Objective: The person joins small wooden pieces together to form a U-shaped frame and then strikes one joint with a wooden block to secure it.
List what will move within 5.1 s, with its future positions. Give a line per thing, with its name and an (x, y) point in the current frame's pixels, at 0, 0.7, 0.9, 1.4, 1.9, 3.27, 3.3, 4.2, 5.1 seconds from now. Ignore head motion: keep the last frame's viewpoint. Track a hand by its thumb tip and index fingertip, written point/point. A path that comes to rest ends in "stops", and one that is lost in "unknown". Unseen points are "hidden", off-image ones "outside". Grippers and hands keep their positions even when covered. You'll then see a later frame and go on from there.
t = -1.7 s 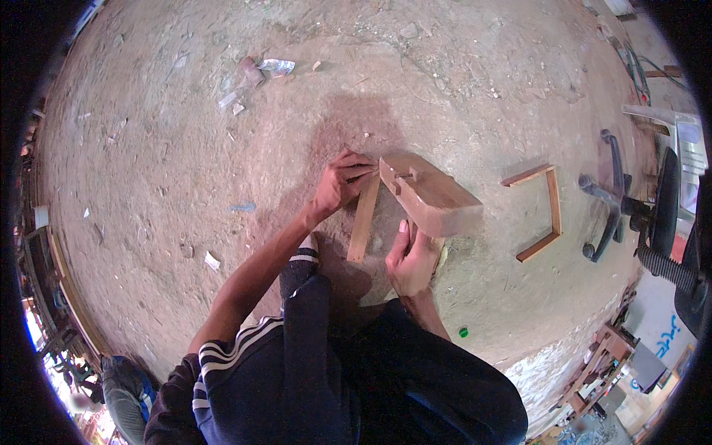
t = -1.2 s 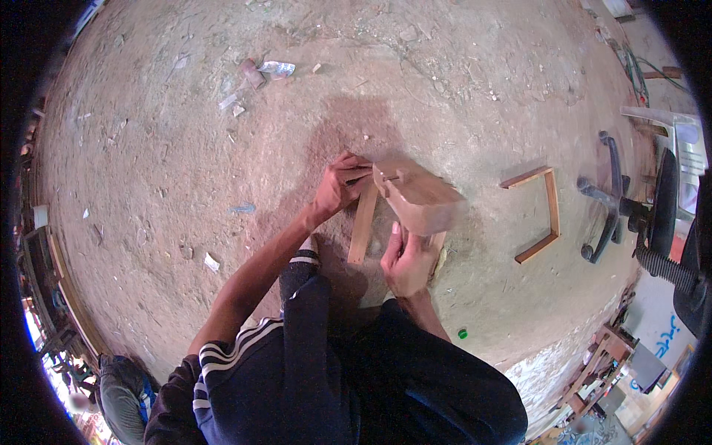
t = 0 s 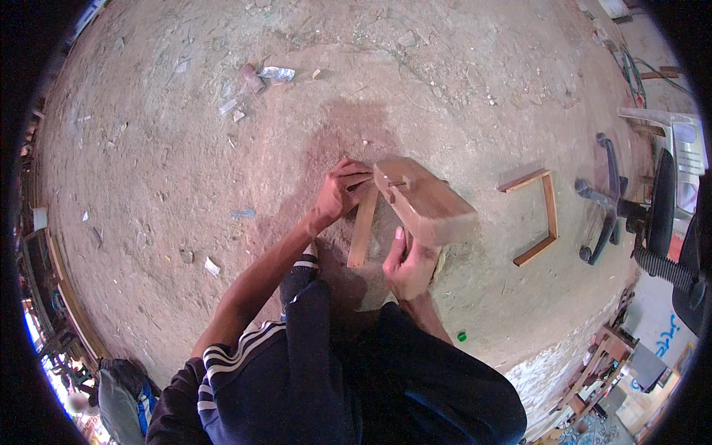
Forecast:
wooden block mallet: (423, 201) (431, 209) (408, 200) (450, 205) (436, 208) (434, 200) (429, 200) (438, 197) (415, 188)
right hand: (395, 234)/(404, 220) (401, 240)/(408, 227) (391, 239)/(397, 223) (415, 230)/(421, 220) (405, 241)/(412, 225) (408, 231)/(414, 219) (407, 230)/(415, 217) (408, 225)/(421, 212) (396, 227)/(406, 213)

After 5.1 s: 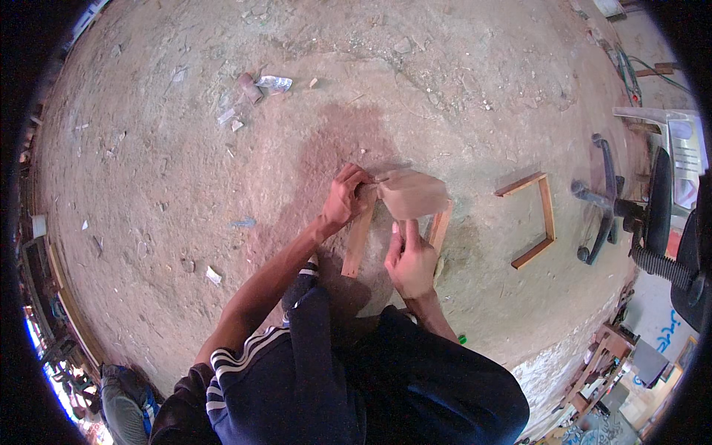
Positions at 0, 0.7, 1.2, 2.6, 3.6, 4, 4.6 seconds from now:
wooden block mallet: (413, 196) (439, 202) (436, 203) (432, 210) (413, 201) (427, 211) (409, 195)
right hand: (394, 234)/(403, 220) (408, 232)/(423, 212) (405, 230)/(419, 213) (401, 238)/(410, 225) (392, 235)/(404, 220) (396, 239)/(397, 229) (397, 231)/(404, 215)

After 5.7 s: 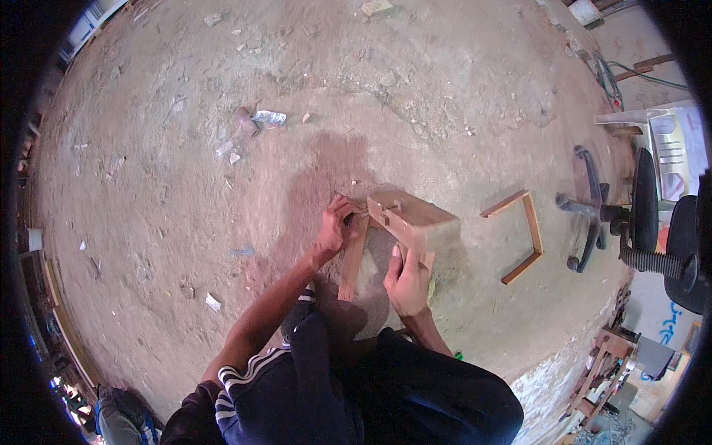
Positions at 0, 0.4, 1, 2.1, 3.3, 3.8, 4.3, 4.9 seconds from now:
wooden block mallet: (413, 220) (401, 219) (426, 222) (397, 218) (421, 225) (401, 220) (396, 214) (420, 219)

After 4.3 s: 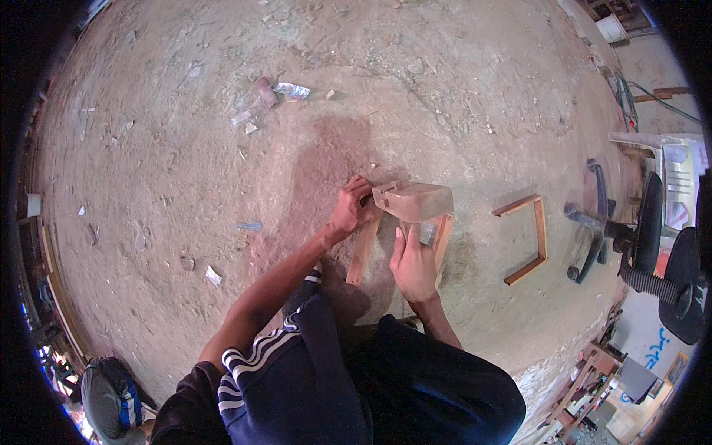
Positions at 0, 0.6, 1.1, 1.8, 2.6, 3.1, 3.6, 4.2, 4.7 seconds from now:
wooden block mallet: (414, 202) (441, 210) (431, 203) (426, 208) (542, 230) (483, 236) (432, 202) (423, 200) (424, 199)
right hand: (400, 239)/(410, 226) (413, 233)/(416, 217) (409, 235)/(424, 217) (405, 240)/(419, 223) (521, 274)/(529, 265) (472, 272)/(478, 260) (425, 236)/(432, 225) (413, 235)/(420, 223) (407, 234)/(420, 219)

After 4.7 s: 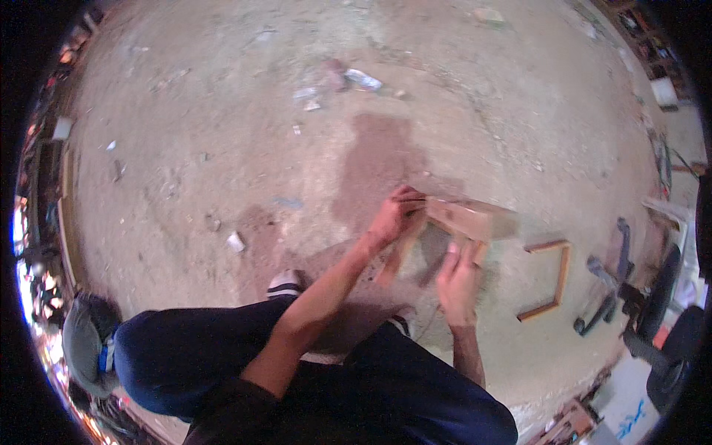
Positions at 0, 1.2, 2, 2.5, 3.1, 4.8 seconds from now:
wooden block mallet: (469, 219) (466, 221) (465, 214) (467, 217) (489, 221) (489, 234)

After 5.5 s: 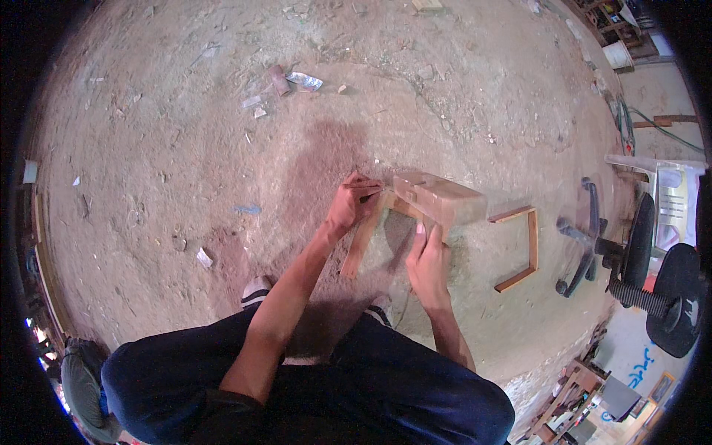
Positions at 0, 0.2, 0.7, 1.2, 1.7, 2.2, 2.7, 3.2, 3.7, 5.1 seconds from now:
wooden block mallet: (439, 198) (434, 199) (420, 196) (435, 198) (454, 204) (422, 199) (430, 190) (443, 203) (421, 191) (439, 202)
right hand: (417, 226)/(426, 219) (417, 230)/(428, 222) (402, 232)/(411, 226) (416, 224)/(424, 218) (420, 231)/(429, 221) (415, 226)/(426, 208) (415, 220)/(423, 217) (411, 225)/(422, 209) (407, 224)/(419, 213) (413, 228)/(427, 214)

